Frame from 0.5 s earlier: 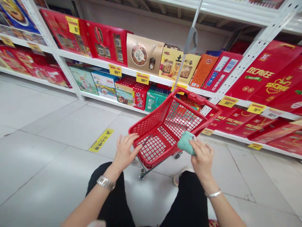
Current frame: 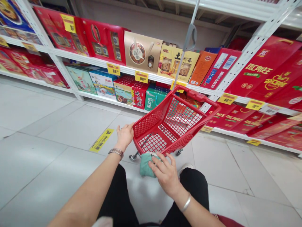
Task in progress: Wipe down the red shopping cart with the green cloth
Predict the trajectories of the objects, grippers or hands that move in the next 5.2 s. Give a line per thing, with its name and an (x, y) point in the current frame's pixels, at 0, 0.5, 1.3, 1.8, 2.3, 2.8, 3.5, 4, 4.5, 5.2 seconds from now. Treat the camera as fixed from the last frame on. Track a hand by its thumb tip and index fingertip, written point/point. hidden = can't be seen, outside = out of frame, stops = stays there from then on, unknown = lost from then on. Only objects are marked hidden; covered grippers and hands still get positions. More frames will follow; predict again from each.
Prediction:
small red shopping cart: (170, 126) (171, 128) (160, 124) (150, 123) (147, 123) (148, 125) (154, 127) (158, 124) (161, 124) (163, 124)
green cloth: (148, 165) (177, 162) (150, 165) (188, 151) (163, 162) (179, 152) (180, 160) (170, 163) (195, 155) (153, 131)
left hand: (131, 129)/(134, 125) (137, 142)/(139, 138) (144, 153)/(141, 157) (146, 153)/(143, 157) (146, 157)/(143, 163) (149, 159)/(145, 165) (148, 154)/(148, 158) (140, 116)/(140, 111) (145, 125)/(146, 117) (137, 124)/(128, 128)
right hand: (154, 166)/(148, 165) (186, 168)/(177, 160) (155, 167)/(150, 164) (196, 157)/(187, 149) (167, 161)/(163, 159) (190, 159)/(181, 150) (190, 168)/(180, 158) (181, 168)/(170, 160) (204, 162)/(196, 152) (159, 135)/(153, 129)

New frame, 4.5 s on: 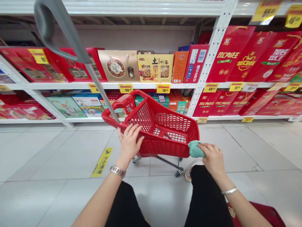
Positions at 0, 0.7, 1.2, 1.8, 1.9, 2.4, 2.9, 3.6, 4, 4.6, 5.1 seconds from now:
small red shopping cart: (156, 129) (156, 129) (152, 134) (152, 132) (153, 132) (144, 139) (140, 138) (140, 138) (138, 136) (140, 135) (136, 137)
green cloth: (196, 149) (149, 139) (191, 136) (137, 157) (134, 158) (166, 148) (190, 140) (155, 155) (178, 148) (138, 148) (159, 144)
left hand: (140, 135)/(139, 127) (131, 138)/(122, 144) (125, 142)/(117, 147) (123, 145)/(114, 152) (121, 146)/(112, 152) (110, 151)/(102, 157) (107, 149)/(99, 155) (105, 146)/(97, 152) (106, 144)/(95, 151) (106, 147)/(98, 153) (104, 150)/(96, 155)
right hand: (206, 153)/(196, 147) (156, 141)/(149, 137) (198, 139)/(191, 135) (144, 156)/(139, 155) (137, 160)/(133, 159) (170, 147)/(166, 146) (193, 146)/(189, 134) (157, 158)/(153, 159) (182, 148)/(176, 147) (140, 148)/(136, 147) (162, 145)/(158, 143)

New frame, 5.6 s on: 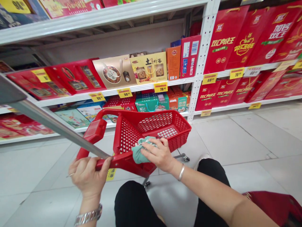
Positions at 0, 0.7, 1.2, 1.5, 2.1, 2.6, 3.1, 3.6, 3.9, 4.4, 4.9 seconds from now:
small red shopping cart: (141, 139) (137, 141) (137, 142) (137, 136) (138, 138) (142, 133) (140, 134) (140, 131) (145, 132) (152, 126) (146, 130)
green cloth: (143, 151) (170, 140) (174, 133) (132, 155) (164, 140) (149, 146) (162, 146) (163, 148) (180, 143) (143, 155) (182, 140)
left hand: (109, 157)/(102, 162) (105, 159)/(100, 164) (105, 158)/(101, 165) (110, 157)/(104, 165) (117, 158)/(113, 164) (137, 158)/(133, 155) (110, 149)/(111, 142) (109, 133)/(114, 133) (121, 138)/(124, 134) (128, 146)/(134, 154) (121, 150)/(126, 156)
right hand: (145, 152)/(142, 152) (173, 140)/(169, 141) (183, 135)/(174, 132) (140, 152)/(131, 152) (169, 140)/(161, 139) (156, 144)/(146, 143) (171, 146)/(159, 142) (171, 146)/(161, 145) (191, 147)/(177, 138) (150, 156)/(144, 155) (194, 141)/(181, 137)

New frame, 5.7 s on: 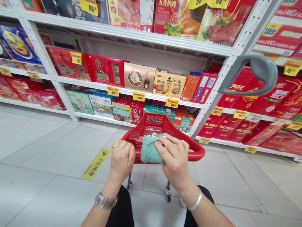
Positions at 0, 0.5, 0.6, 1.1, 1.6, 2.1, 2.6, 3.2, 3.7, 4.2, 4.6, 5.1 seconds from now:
green cloth: (152, 149) (150, 156) (157, 158) (206, 152) (142, 158) (193, 155) (188, 152) (156, 158) (198, 153) (169, 161) (181, 154) (206, 150)
right hand: (166, 151)/(154, 145) (162, 157)/(151, 153) (170, 157)/(158, 154) (220, 158)/(207, 146) (150, 160)/(143, 157) (206, 160)/(193, 153) (202, 157)/(190, 148) (169, 157)/(158, 155) (210, 159)/(198, 150) (186, 162)/(173, 156) (195, 159)/(182, 150) (217, 158)/(207, 146)

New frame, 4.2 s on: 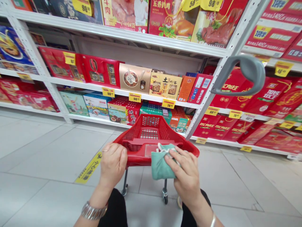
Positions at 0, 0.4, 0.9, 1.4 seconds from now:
green cloth: (163, 163) (176, 156) (201, 150) (178, 157)
left hand: (124, 149)/(127, 157) (124, 149)/(127, 157) (123, 149)/(126, 157) (117, 148)/(121, 154)
right hand: (180, 163)/(166, 158) (190, 160)/(177, 152) (212, 158)/(201, 146) (190, 160)/(177, 151)

